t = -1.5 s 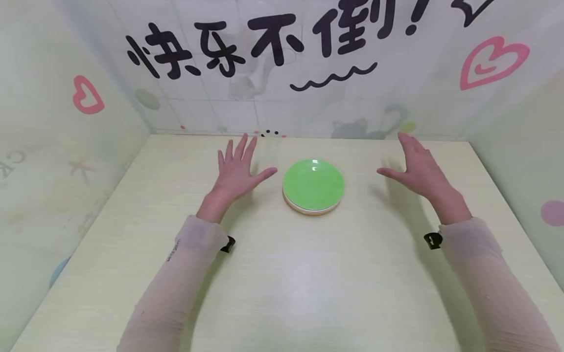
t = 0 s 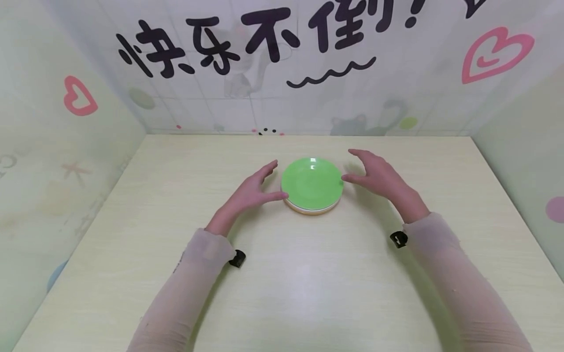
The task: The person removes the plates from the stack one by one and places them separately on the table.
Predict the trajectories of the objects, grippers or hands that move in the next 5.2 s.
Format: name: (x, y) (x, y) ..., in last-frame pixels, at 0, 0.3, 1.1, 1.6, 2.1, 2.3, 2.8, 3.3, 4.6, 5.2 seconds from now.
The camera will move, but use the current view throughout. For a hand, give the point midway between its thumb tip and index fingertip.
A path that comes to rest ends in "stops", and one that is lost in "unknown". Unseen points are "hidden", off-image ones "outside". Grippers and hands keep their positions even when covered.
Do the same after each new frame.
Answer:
green plate: (312, 183) (312, 183) (312, 183) (312, 183) (315, 184) (316, 185) (320, 176) (327, 159) (352, 146) (358, 149)
right hand: (339, 164) (334, 167) (326, 174) (329, 175) (333, 175) (334, 174) (339, 166) (347, 154) (366, 151) (372, 155)

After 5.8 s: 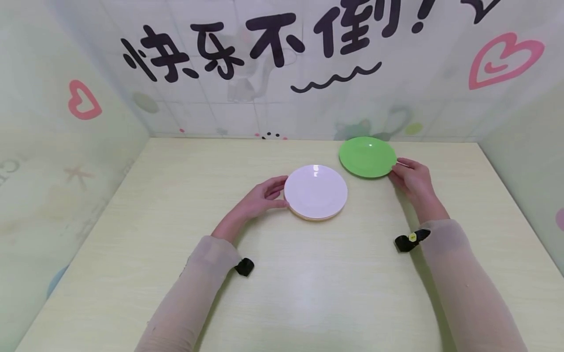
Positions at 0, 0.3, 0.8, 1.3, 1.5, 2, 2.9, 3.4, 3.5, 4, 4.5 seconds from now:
right hand: (386, 162) (391, 160) (383, 157) (368, 160) (362, 161) (350, 166) (335, 175) (333, 183) stops

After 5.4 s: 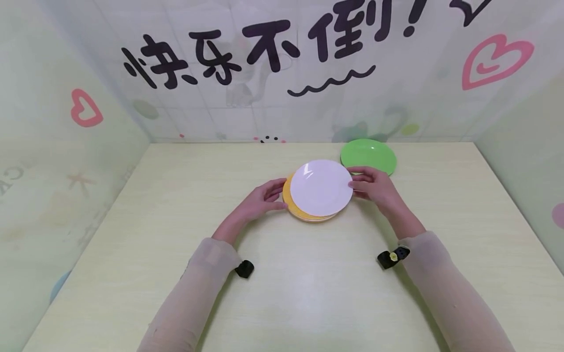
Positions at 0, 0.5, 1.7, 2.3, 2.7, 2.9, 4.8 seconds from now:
white plate: (322, 188) (329, 181) (353, 165) (367, 158) (378, 156) (383, 155) (429, 153)
right hand: (341, 177) (350, 172) (375, 160) (389, 156) (398, 156) (403, 156) (444, 163)

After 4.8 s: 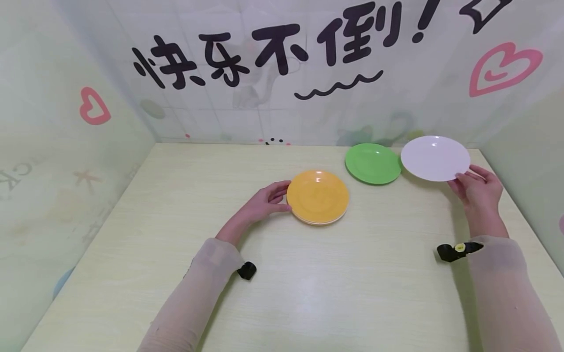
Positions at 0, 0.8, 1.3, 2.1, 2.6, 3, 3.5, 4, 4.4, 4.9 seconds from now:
right hand: (450, 168) (448, 174) (446, 172) (416, 167) (390, 170) (373, 173) (351, 180) (340, 187) (337, 190) (338, 192)

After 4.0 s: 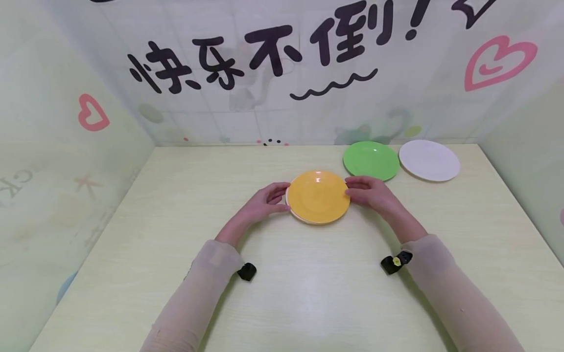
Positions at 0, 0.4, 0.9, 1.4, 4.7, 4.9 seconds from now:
orange plate: (319, 197) (318, 197) (318, 197) (322, 197) hidden (471, 215)

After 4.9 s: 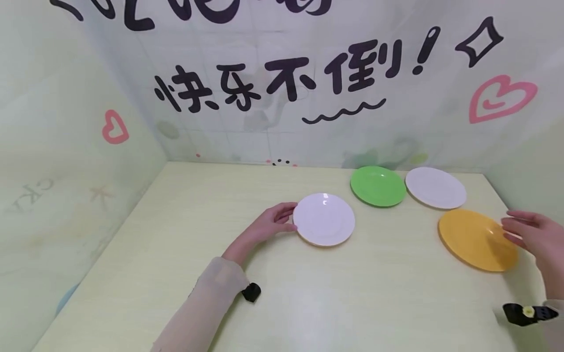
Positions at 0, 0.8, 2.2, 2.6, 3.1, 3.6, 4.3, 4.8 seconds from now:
white plate: (323, 219) (323, 219) (366, 221) (388, 229) (395, 233) stops

